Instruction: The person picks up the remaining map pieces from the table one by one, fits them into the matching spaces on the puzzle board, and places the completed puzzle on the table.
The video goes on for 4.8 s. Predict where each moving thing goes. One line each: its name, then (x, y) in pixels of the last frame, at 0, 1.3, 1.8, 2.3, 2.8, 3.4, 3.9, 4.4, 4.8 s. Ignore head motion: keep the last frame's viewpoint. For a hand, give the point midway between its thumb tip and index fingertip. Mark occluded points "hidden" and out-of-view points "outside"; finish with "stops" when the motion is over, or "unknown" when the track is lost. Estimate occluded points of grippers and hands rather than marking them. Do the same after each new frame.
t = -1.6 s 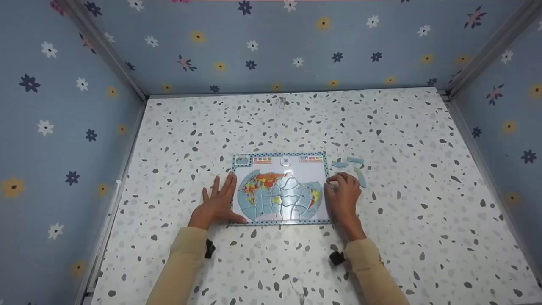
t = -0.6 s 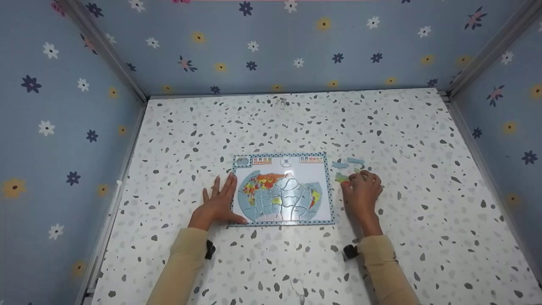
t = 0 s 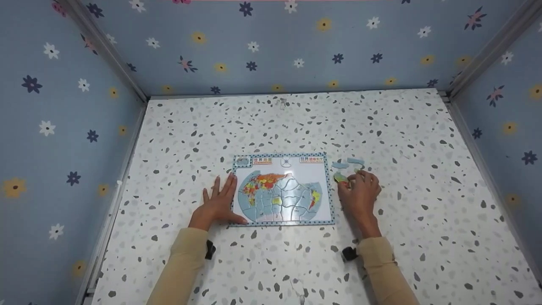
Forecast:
green and red map puzzle piece: (340, 177) (318, 174) (311, 174) (305, 174) (301, 175) stops
right hand: (339, 177) (316, 172) (308, 171) (303, 172) (300, 173) stops

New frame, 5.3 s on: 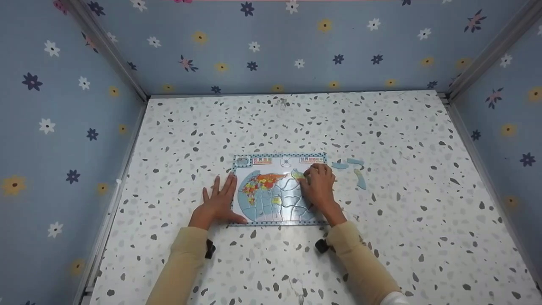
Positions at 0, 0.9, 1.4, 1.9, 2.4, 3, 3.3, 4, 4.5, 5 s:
right hand: (297, 173) (304, 176) (306, 171) (320, 169) (328, 168) (344, 171) (353, 173) (357, 178) (358, 179) (350, 174)

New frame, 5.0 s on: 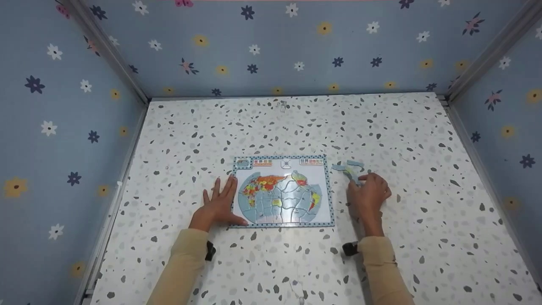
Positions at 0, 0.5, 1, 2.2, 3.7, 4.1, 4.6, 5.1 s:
long curved blue puzzle piece: (352, 175) (333, 174) (320, 173) (308, 174) stops
right hand: (350, 175) (331, 174) (317, 173) (307, 175) stops

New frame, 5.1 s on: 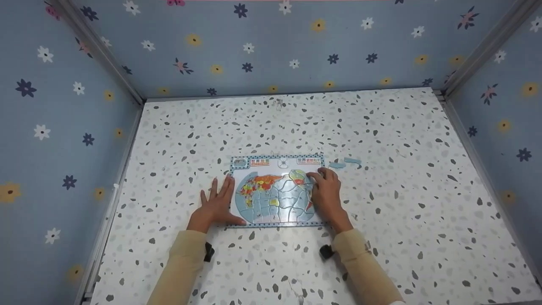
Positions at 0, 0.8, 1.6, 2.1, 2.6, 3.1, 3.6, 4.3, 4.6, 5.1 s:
small tapered blue puzzle piece: (337, 165) (337, 165) (333, 166) (315, 168) (298, 168) (287, 170) (282, 171) stops
right hand: (305, 176) (330, 161) (328, 163) (312, 163) (296, 163) (285, 167) (277, 167) stops

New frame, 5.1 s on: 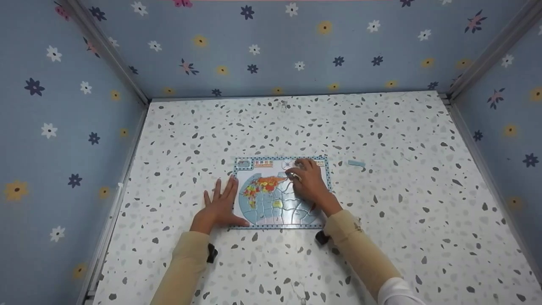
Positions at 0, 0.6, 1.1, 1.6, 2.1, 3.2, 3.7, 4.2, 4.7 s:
short blue strip puzzle piece: (357, 163) (357, 163) (357, 163) (354, 163) (357, 163) (334, 164) (311, 165) (295, 167) (278, 171)
right hand: (283, 170) (299, 165) (322, 160) (340, 159) (347, 159) (325, 160) (304, 160) (289, 162) (274, 167)

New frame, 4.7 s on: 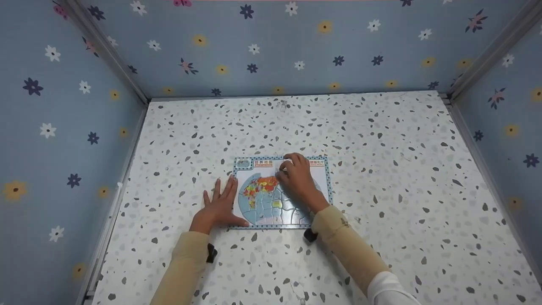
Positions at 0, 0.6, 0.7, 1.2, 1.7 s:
short blue strip puzzle piece: (278, 171) (268, 172) stops
right hand: (274, 167) (263, 168) stops

